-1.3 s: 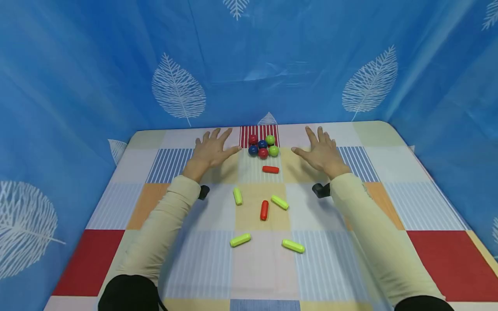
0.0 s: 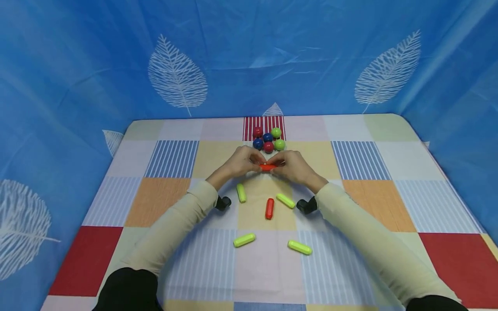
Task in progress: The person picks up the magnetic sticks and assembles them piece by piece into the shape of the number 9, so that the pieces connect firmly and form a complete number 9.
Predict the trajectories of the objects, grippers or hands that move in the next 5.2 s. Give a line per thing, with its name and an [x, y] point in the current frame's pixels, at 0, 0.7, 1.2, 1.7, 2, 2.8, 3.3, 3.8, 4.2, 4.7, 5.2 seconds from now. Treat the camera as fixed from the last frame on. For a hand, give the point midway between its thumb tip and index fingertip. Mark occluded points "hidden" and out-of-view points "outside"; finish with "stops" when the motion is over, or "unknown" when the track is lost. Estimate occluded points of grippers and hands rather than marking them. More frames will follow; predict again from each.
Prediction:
green magnetic ball: [279, 145] [279, 145] [279, 145] [279, 145] [279, 145] [280, 145] [287, 158] [279, 172] stops
right hand: [271, 168] [268, 173] [268, 173] [267, 174] [271, 158] [281, 143] [288, 156] [282, 171] stops

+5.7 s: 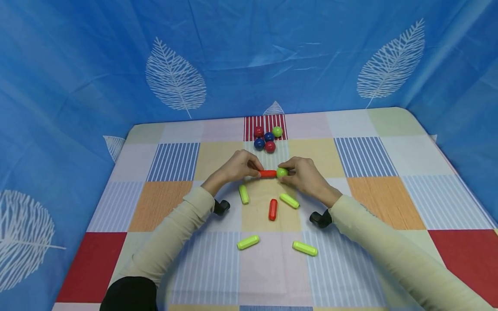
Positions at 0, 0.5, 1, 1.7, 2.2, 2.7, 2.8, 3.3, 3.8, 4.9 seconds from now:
blue magnetic ball: [259, 143] [259, 143] [259, 143] [260, 143] [259, 144] [250, 162] [249, 165] [251, 170] stops

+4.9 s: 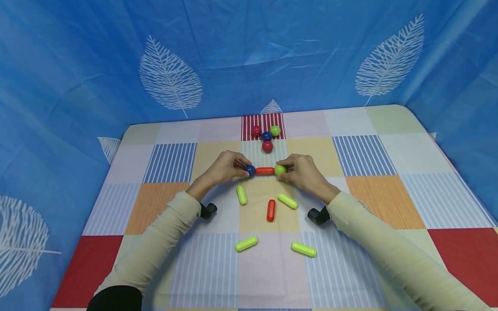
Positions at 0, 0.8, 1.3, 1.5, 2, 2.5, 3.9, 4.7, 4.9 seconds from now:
lime green magnetic stick: [242, 195] [242, 195] [242, 195] [242, 195] [243, 195] [246, 192] [250, 186] stops
left hand: [251, 171] [251, 170] [247, 168] [237, 173] [245, 198] [248, 195] [250, 174] [253, 167] [253, 167]

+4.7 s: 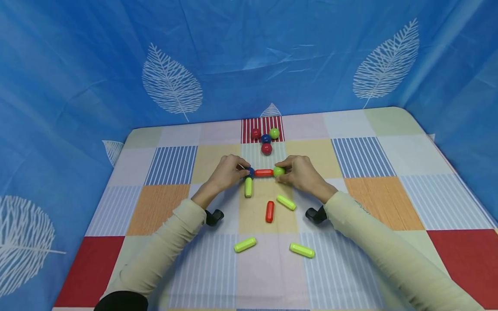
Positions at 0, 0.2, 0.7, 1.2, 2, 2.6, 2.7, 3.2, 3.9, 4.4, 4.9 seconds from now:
red magnetic ball: [256, 134] [256, 134] [256, 134] [256, 134] [253, 140] [226, 167] [225, 175] [233, 198] [236, 201] [237, 201] [243, 207]
left hand: [251, 169] [251, 168] [251, 172] [250, 168] [255, 138] [229, 166] [228, 173] [236, 198] [239, 202] [239, 202] [246, 208]
right hand: [278, 173] [277, 172] [278, 176] [278, 180] [278, 178] [278, 177] [278, 177] [278, 177] [279, 173] [252, 170] [249, 174]

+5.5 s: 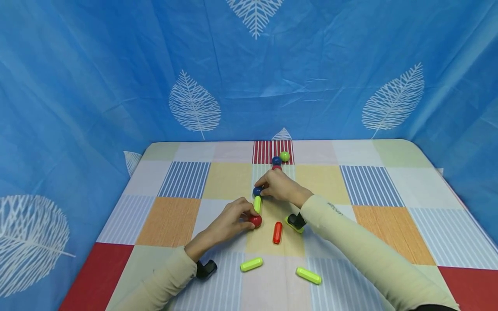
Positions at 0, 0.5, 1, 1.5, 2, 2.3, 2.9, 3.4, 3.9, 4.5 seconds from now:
lime green magnetic stick: [293, 225] [293, 225] [293, 225] [293, 225] [293, 225] [293, 225] [293, 225] [293, 225] [290, 216] [273, 215]
left hand: [258, 224] [257, 223] [261, 222] [257, 191] [263, 188] stops
right hand: [259, 191] [276, 186] [284, 192] [284, 192] [284, 192] [285, 191] [285, 191] [291, 203] [291, 217] [273, 217]

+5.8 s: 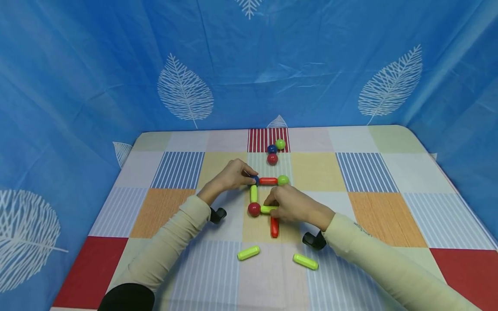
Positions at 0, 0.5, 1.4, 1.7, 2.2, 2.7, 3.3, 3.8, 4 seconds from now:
right hand: [269, 213] [268, 213] [267, 212] [268, 211] [267, 210] [268, 207] [275, 190] [279, 224] [276, 232]

